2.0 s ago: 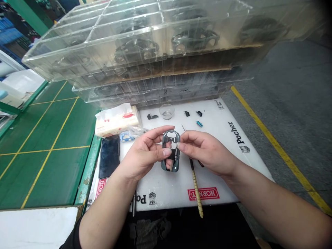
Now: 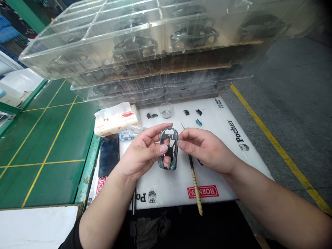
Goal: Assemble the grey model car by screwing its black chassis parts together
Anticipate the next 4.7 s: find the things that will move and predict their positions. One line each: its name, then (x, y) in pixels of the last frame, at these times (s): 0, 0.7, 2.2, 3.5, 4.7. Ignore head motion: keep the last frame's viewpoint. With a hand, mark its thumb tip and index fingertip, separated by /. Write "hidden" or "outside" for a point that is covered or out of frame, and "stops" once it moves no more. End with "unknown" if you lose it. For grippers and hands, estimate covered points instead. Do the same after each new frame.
grey model car body: (169, 149) (170, 141) (174, 143) (172, 141) (177, 143)
left hand: (170, 149)/(172, 126) (174, 145)/(167, 137) (170, 141)/(168, 135) (168, 136)/(168, 130) (184, 155)/(169, 146)
right hand: (171, 149)/(177, 147) (176, 141)/(181, 145) (183, 131)/(185, 140) (182, 130)/(186, 141) (176, 134)/(180, 137)

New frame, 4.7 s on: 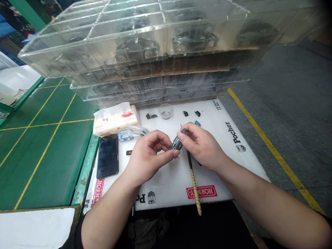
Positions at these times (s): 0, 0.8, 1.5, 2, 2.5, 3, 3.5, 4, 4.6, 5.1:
left hand: (184, 155)/(169, 147) (177, 148)/(174, 134) (168, 135)/(168, 131) (171, 141)/(170, 133) (176, 147)/(172, 132) (175, 147)/(171, 131) (167, 135)/(168, 130) (174, 148)/(171, 131) (178, 149)/(172, 136) (177, 145)/(169, 138)
right hand: (175, 135)/(180, 138) (182, 128)/(184, 138) (180, 131)/(182, 141) (181, 129)/(183, 140) (182, 127)/(187, 141) (182, 127)/(187, 141) (180, 130)/(184, 142) (181, 128)/(180, 136) (181, 129)/(183, 140) (178, 136)/(181, 144)

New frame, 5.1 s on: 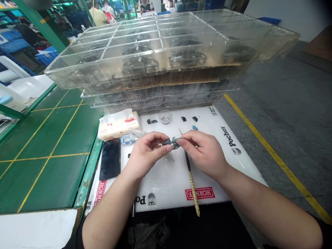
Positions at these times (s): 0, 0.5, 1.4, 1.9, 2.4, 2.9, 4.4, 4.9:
left hand: (175, 147)/(168, 141) (172, 150)/(164, 145) (169, 141)/(166, 139) (168, 140)/(165, 138) (175, 153)/(171, 138) (173, 147)/(170, 136) (172, 144)/(169, 137) (166, 138)/(166, 133)
right hand: (175, 138)/(179, 146) (178, 150)/(177, 147) (179, 132)/(181, 141) (179, 133)/(181, 142) (180, 132)/(181, 140) (180, 131)/(182, 141) (178, 132)/(187, 146) (177, 135)/(183, 146)

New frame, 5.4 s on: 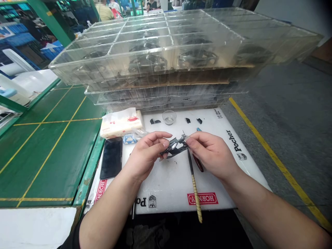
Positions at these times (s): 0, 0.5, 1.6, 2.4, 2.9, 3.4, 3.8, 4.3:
grey model car body: (175, 147) (176, 147) (181, 144) (183, 148) (180, 144) (179, 143) (164, 126) (165, 128)
left hand: (172, 142)/(171, 137) (173, 142)/(171, 138) (181, 155)/(179, 143) (176, 132)/(185, 144) (170, 141)/(182, 140) (172, 147)/(184, 135) (165, 128)/(164, 124) (166, 127)/(168, 124)
right hand: (182, 138)/(188, 150) (182, 136)/(185, 147) (176, 145)/(182, 142) (185, 154)/(181, 131) (186, 151)/(177, 120) (183, 141)/(177, 123) (193, 150)/(199, 157) (189, 139)/(197, 146)

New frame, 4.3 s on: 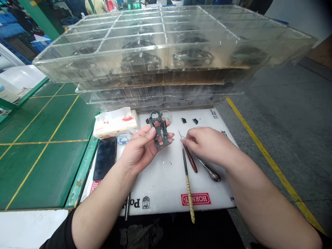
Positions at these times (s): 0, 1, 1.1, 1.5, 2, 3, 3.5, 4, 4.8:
grey model car body: (159, 129) (165, 147) (167, 148) (177, 140) (177, 140) (176, 144) (177, 140) (176, 139) (173, 142)
left hand: (160, 129)/(162, 125) (172, 142)/(173, 153) (172, 139)/(175, 151) (181, 148)/(176, 137) (180, 148)/(175, 136) (175, 139)/(171, 134) (177, 146)/(169, 128) (180, 149)/(175, 133) (170, 134)/(170, 132)
right hand: (184, 139)/(192, 147) (169, 138)/(170, 131) (172, 138)/(173, 136) (179, 124)/(180, 131) (177, 125)/(178, 130) (177, 128)/(179, 133) (176, 124)/(177, 128) (176, 125)/(179, 131) (175, 127)/(177, 132)

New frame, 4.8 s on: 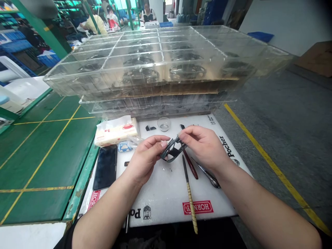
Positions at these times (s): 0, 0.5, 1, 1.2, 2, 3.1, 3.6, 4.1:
grey model car body: (173, 149) (173, 147) (172, 143) (171, 144) (171, 147) (173, 158) (162, 141) outside
left hand: (170, 141)/(169, 139) (169, 142)/(167, 137) (176, 155)/(167, 133) (175, 155)/(166, 135) (170, 153)/(167, 141) (172, 169)/(169, 150) (163, 148)/(158, 135) (156, 138)/(153, 125)
right hand: (174, 134)/(176, 139) (177, 130)/(178, 136) (181, 127)/(181, 131) (182, 128)/(181, 131) (184, 131)/(181, 136) (172, 168)/(189, 158) (182, 132)/(177, 129) outside

